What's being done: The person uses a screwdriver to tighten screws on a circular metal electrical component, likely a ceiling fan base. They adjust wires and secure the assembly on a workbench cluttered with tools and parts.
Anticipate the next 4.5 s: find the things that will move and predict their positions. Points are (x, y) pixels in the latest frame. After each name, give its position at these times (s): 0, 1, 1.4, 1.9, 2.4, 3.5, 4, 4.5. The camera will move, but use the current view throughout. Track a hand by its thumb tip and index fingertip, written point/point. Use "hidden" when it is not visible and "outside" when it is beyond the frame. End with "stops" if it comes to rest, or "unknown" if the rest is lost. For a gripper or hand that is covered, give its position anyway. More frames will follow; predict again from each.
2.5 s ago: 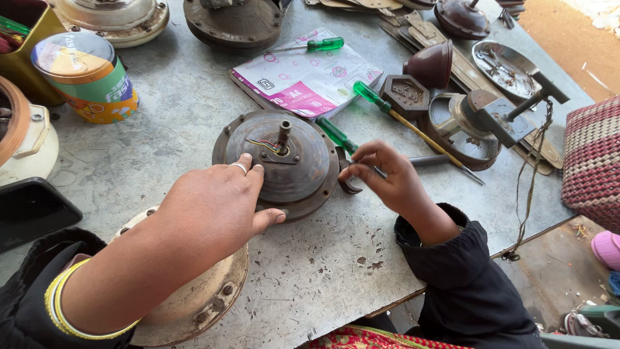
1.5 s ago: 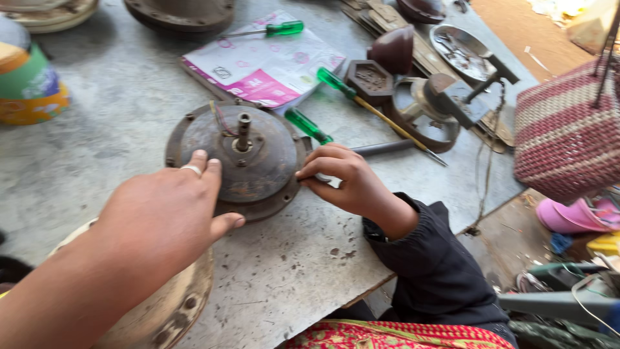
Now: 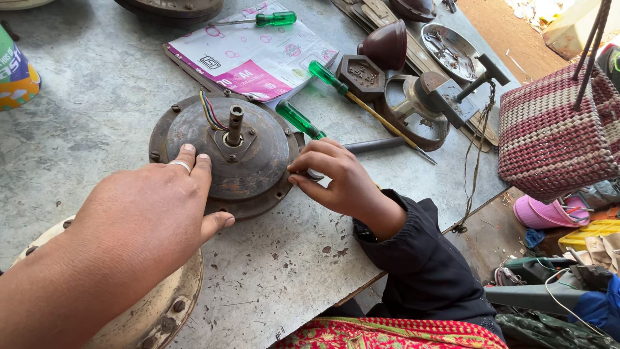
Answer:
small metal screw: hidden hidden hidden hidden hidden hidden (321, 151) (267, 199)
left hand: (225, 223)/(189, 161) (223, 222)/(190, 161) (220, 221)/(185, 162) (227, 220)/(192, 162) (226, 220)/(191, 164) (227, 214)/(197, 161) (196, 207)/(198, 205) (203, 211)/(208, 203)
right hand: (289, 182)/(292, 172) (299, 165)/(307, 156) (398, 119)/(406, 112) (392, 114)/(403, 114) (385, 107)/(409, 109) (420, 115)/(436, 91) (331, 151)/(330, 137) (281, 205)/(270, 202)

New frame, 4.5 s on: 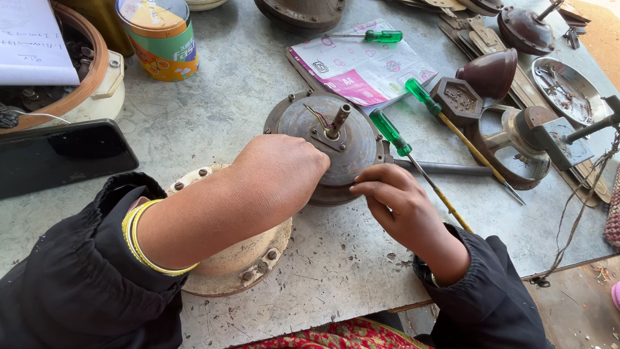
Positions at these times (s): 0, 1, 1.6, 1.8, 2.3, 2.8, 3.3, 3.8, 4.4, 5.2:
dark round fan motor with shaft and wires: (325, 145) (343, 151) (364, 155) (367, 155) (366, 160) (368, 159) (375, 157) (383, 144) (338, 136) (326, 142)
small metal screw: (352, 187) (358, 188) (359, 186) (359, 186) (361, 186) (358, 189) (363, 182) (358, 184) hidden hidden
left hand: (299, 184)/(304, 179) (351, 140)/(366, 104) (368, 140)/(390, 117) (370, 150)/(393, 114) (369, 151)/(388, 127) (372, 151)/(389, 130) (373, 140)/(397, 106) (375, 143)/(396, 102) (345, 170)/(349, 154) (309, 184)/(308, 183)
right hand: (363, 196)/(354, 191) (362, 194)/(359, 184) (357, 193)/(371, 188) (361, 193)/(366, 184) (364, 192)/(370, 184) (355, 193)/(370, 192) (362, 191)/(368, 180) (353, 192)/(366, 189) (343, 197)/(352, 189) (346, 197)/(358, 190)

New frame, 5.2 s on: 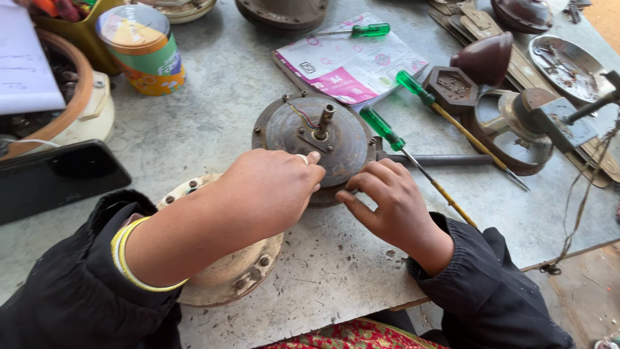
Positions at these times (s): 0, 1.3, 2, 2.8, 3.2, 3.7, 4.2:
small metal screw: hidden (393, 145) (370, 139) (377, 136) (381, 137) (403, 136) (373, 132)
left hand: (301, 189)/(300, 187) (298, 188)/(298, 184) (300, 190)/(304, 176) (315, 190)/(301, 187) stops
right hand: (340, 199)/(352, 191) (405, 141)/(407, 125) (373, 141)/(373, 135) (386, 134)/(378, 131) (407, 159)/(404, 125) (405, 136)/(404, 119) (377, 139)/(371, 128)

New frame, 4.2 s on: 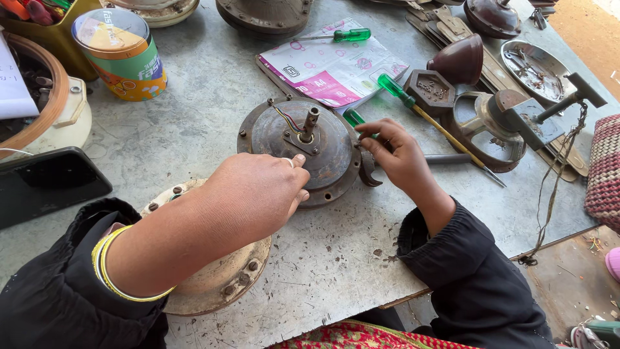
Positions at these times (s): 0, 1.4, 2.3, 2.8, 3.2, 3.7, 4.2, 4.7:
small metal screw: (359, 136) (364, 195) (361, 146) (359, 148) (360, 143) (363, 144) (364, 145) (353, 159)
right hand: (363, 142)/(357, 132) (366, 202)/(367, 192) (365, 152)/(359, 143) (360, 148)/(362, 140) (364, 144)/(357, 137) (361, 149)/(359, 140) (362, 148)/(366, 144) (362, 173)/(367, 153)

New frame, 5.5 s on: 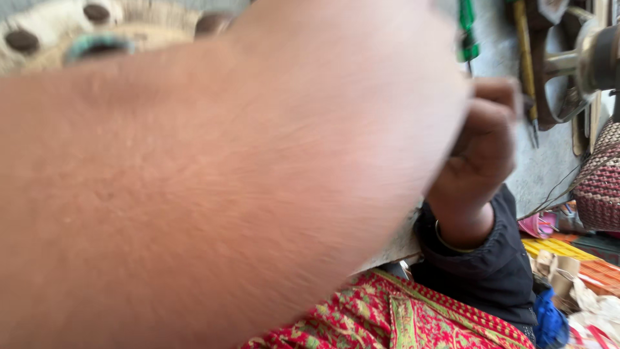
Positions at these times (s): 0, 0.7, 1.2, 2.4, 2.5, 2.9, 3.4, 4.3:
dark round fan motor with shaft and wires: (364, 29) (303, 20) (405, 33) (425, 17) (424, 14) (427, 23) stops
small metal screw: hidden hidden (432, 167) (437, 150) stops
left hand: (290, 183)/(302, 167) (285, 196)/(306, 176) (279, 197)/(304, 176) (336, 161)/(344, 158) (339, 160)/(348, 151) (348, 150)/(347, 147) (352, 143)/(349, 136) (377, 142)/(354, 117)
right hand: (408, 122)/(441, 115) (405, 155)/(432, 137) (419, 159)/(436, 147) (617, 142)/outside outside outside outside (598, 146)/(595, 145)

